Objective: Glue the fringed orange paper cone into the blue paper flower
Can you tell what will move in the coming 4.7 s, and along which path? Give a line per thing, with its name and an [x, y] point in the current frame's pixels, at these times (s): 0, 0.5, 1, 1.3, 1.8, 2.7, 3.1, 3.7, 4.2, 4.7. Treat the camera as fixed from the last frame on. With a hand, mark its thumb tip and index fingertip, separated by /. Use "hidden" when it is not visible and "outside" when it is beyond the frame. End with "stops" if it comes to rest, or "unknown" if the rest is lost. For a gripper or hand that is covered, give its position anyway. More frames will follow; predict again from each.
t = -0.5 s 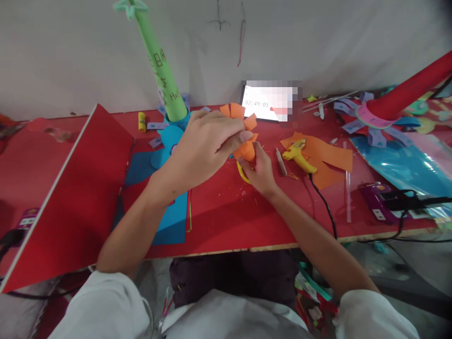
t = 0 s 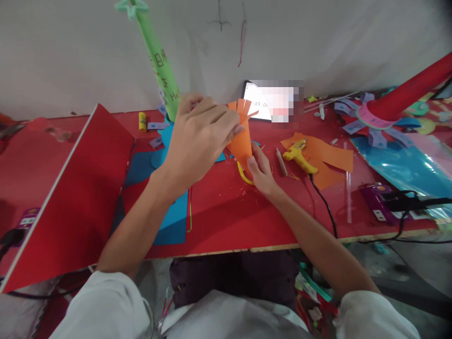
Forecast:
left hand: [240, 122]/[233, 141] [244, 122]/[231, 141] [225, 107]/[223, 130] [237, 113]/[223, 138] [237, 121]/[230, 137] [232, 107]/[226, 132] [236, 123]/[220, 141] [230, 116]/[228, 137] [239, 127]/[232, 141] [231, 118]/[234, 134]
right hand: [244, 157]/[236, 146] [237, 159]/[239, 143] [236, 159]/[241, 143] [234, 159]/[239, 145] [234, 159]/[242, 144] [235, 156]/[239, 143] [234, 157]/[239, 144] [237, 156]/[238, 145] stops

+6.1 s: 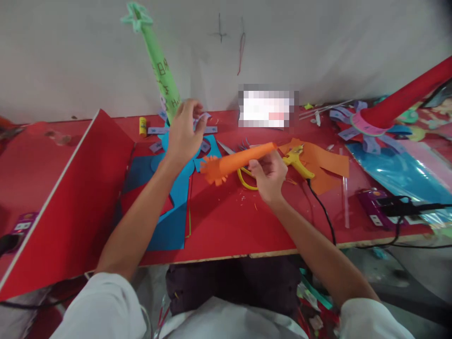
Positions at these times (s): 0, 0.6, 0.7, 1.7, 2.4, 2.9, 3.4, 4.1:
fringed orange paper cone: [237, 162] [224, 163] [226, 163] [235, 160] [241, 157] [243, 153] [225, 168] [196, 163]
blue paper offcut with curved edges: [209, 152] [209, 152] [209, 152] [209, 152] [207, 160] [135, 132] [147, 143] [147, 143]
yellow-handled scissors: [242, 173] [242, 173] [242, 173] [242, 173] [242, 173] [242, 173] [242, 173] [240, 164]
red-handled scissors: hidden hidden hidden [262, 169] [262, 169] [262, 169] [262, 169] [255, 155]
left hand: [216, 112]/[208, 111] [234, 176]/[231, 155] [232, 177]/[229, 158] unknown
right hand: [250, 159]/[251, 152] [229, 171]/[227, 149] [226, 176]/[224, 150] [230, 172]/[232, 156] [240, 163]/[243, 152] [241, 160]/[243, 153] [227, 178]/[228, 165] [240, 166]/[237, 161]

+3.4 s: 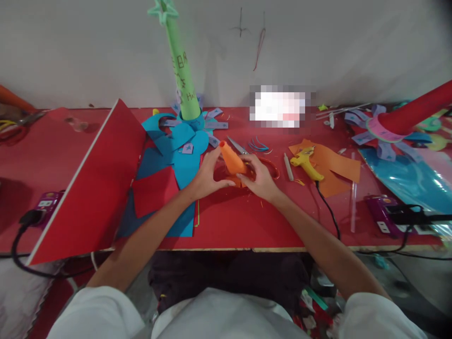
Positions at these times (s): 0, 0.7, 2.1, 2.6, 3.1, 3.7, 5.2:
fringed orange paper cone: [234, 163] [208, 157] [243, 172] [251, 157] [244, 154] [245, 154] [233, 111]
blue paper flower: [188, 144] [188, 144] [188, 144] [192, 143] [193, 143] [192, 139] [216, 157]
yellow-handled scissors: [243, 153] [249, 160] [270, 159] stops
red-handled scissors: [269, 167] [264, 153] [284, 160] stops
left hand: [236, 186]/[228, 148] [214, 153]/[207, 138] [234, 187]/[239, 166] [203, 158]/[200, 144] [201, 159]/[203, 145] [201, 151]/[196, 136] [204, 159]/[200, 143]
right hand: [235, 173]/[236, 160] [247, 163]/[244, 158] [232, 180]/[233, 162] [244, 162]/[251, 143] [238, 169]/[239, 155] [238, 169]/[240, 154] [230, 127]/[235, 111]

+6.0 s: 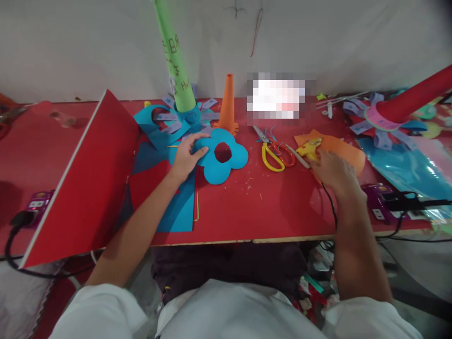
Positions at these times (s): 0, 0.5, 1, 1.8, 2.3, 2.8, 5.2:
blue paper flower: [222, 154] [222, 159] [227, 165] [234, 166] stops
yellow hot glue gun: [309, 151] [321, 144] [338, 138] [283, 152] [339, 138] hidden [290, 170]
long translucent glue stick: [355, 183] [355, 183] [355, 183] [355, 183] [355, 183] [355, 183] [258, 165]
orange paper offcut: [339, 151] [316, 153] [311, 143] [309, 146] [308, 143] [324, 149] [324, 149]
left hand: [211, 149]/[210, 138] [208, 155]/[212, 146] [212, 157]/[216, 147] [263, 132]/[255, 119] [266, 136]/[268, 134] [277, 153]/[278, 151] [276, 177]/[273, 176]
right hand: [309, 159]/[315, 156] [320, 156]/[325, 148] [321, 145]/[325, 143] [289, 161]/[282, 153] [321, 144]/[318, 141] unknown

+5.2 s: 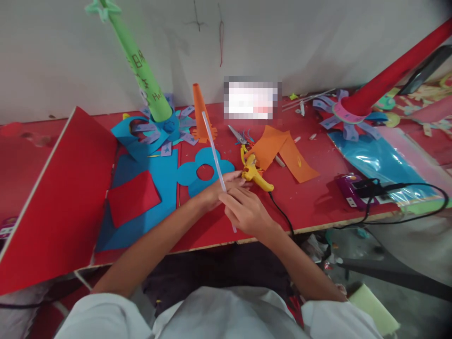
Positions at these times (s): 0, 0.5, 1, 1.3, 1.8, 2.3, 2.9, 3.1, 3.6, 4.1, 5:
yellow hot glue gun: [255, 173] [255, 173] [255, 173] [255, 173] [255, 173] [255, 173] [259, 169] [267, 158] [241, 131] [226, 146] [227, 142]
long translucent glue stick: [219, 171] [183, 161] [191, 169] [191, 170] [191, 170] [190, 169] [193, 170] [199, 175] [187, 163] [186, 164] [204, 182]
orange paper offcut: [282, 149] [282, 149] [273, 145] [270, 146] [285, 149] [283, 154] stops
left hand: [251, 179]/[251, 178] [200, 154]/[201, 154] [198, 165]/[202, 165] [198, 165]/[201, 164] [198, 166]/[201, 164] [199, 165]/[202, 163] [201, 168]/[204, 164] [208, 173]/[214, 164] [194, 157]/[196, 157] [194, 160]/[198, 159] [213, 178]/[213, 187]
right hand: [229, 201]/[217, 202] [218, 194]/[216, 191] [270, 158]/[270, 154] [271, 149]/[273, 148] [292, 144]/[287, 137] unknown

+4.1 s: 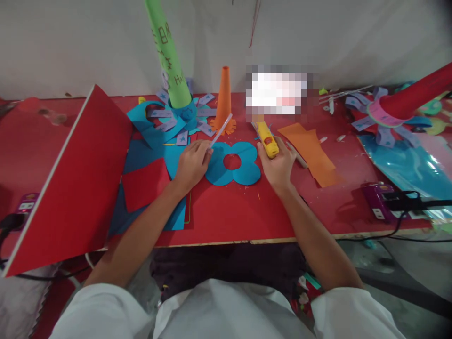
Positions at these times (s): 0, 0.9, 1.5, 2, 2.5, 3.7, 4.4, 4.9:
yellow hot glue gun: [267, 138] [263, 134] [253, 134] [243, 140] [246, 141] [245, 144] stops
long translucent glue stick: [204, 154] [226, 176] [219, 179] [211, 186] [201, 198] [199, 201] stops
left hand: [212, 151]/[215, 151] [234, 172]/[232, 182] [236, 167]/[238, 169] [231, 163]/[234, 160] [227, 160]/[222, 172] [228, 163]/[226, 177] [230, 161]/[230, 176] [230, 159]/[231, 176]
right hand: [260, 143]/[263, 142] [258, 143]/[260, 136] [255, 147]/[251, 136] [241, 157]/[247, 145] [239, 151]/[253, 147] [237, 157]/[246, 147] [239, 160]/[249, 151] [240, 161]/[248, 150]

